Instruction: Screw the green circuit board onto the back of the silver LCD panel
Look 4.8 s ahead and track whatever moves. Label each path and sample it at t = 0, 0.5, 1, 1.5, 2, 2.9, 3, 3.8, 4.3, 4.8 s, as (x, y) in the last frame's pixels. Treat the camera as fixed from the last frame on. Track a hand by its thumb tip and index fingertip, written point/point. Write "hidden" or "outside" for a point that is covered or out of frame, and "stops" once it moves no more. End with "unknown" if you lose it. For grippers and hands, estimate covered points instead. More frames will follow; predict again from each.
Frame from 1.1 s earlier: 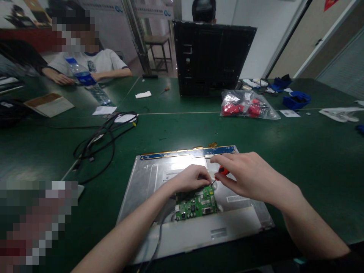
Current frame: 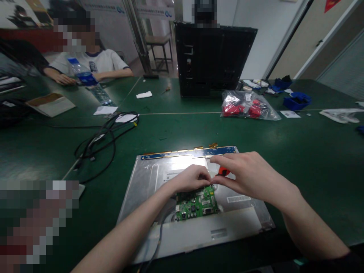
right hand: (215, 177)/(210, 164) (216, 178)/(212, 166) (221, 177)/(217, 171) (221, 176)/(215, 169) (218, 174)/(216, 171) (220, 176)/(214, 168) (217, 176)/(213, 166) (220, 173)/(215, 164) (218, 174)/(213, 163) (222, 178)/(209, 163)

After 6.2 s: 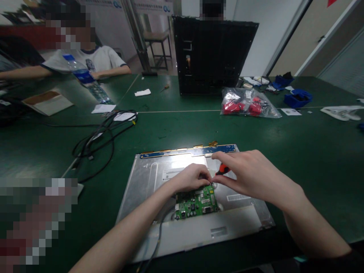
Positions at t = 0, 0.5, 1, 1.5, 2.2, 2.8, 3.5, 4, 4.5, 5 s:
right hand: (216, 177)/(214, 163) (220, 176)/(208, 162) (221, 175)/(212, 163) (222, 175)/(217, 168) (217, 178)/(211, 162) (216, 177)/(216, 163) (222, 175)/(213, 165) (222, 173)/(218, 169) (220, 171)/(217, 164) (220, 175)/(213, 164)

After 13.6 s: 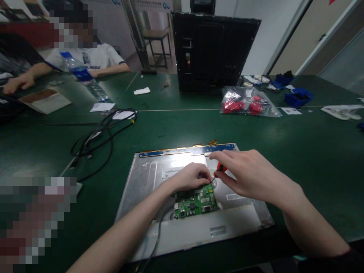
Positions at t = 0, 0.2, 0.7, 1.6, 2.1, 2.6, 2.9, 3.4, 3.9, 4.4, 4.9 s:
right hand: (219, 171)/(211, 160) (218, 172)/(212, 161) (224, 174)/(210, 161) (215, 174)/(227, 171) (219, 171)/(219, 168) (223, 172)/(217, 167) (218, 171)/(219, 164) (224, 173)/(220, 170) (217, 173)/(219, 169) (221, 172)/(217, 168) (223, 178)/(219, 175)

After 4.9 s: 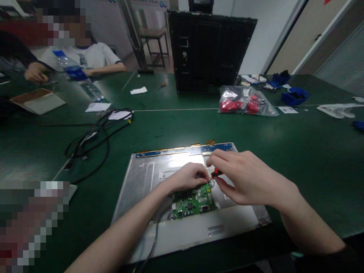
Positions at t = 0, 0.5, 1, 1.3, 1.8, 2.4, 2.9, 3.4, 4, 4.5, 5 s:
right hand: (219, 177)/(216, 175) (216, 173)/(216, 171) (216, 172)/(214, 167) (220, 176)/(216, 174) (215, 171)/(214, 166) (220, 174)/(215, 171) (222, 174)/(214, 171) (215, 176)/(217, 171) (214, 176)/(214, 169) (217, 172)/(212, 166) (219, 174)/(214, 171)

